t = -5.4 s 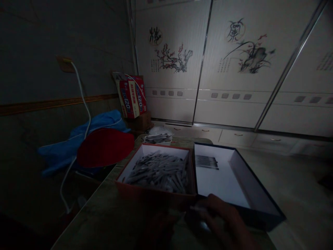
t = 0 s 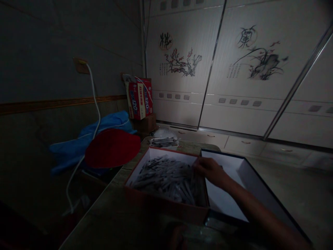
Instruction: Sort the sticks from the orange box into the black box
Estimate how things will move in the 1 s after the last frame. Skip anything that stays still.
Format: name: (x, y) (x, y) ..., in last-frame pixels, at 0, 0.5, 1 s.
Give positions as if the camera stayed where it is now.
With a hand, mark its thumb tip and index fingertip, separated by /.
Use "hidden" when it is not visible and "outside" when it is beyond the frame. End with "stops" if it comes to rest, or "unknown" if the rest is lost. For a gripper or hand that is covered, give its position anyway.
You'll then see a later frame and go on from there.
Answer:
right hand: (194, 165)/(194, 171) (171, 178)/(171, 176) (210, 182)/(207, 183)

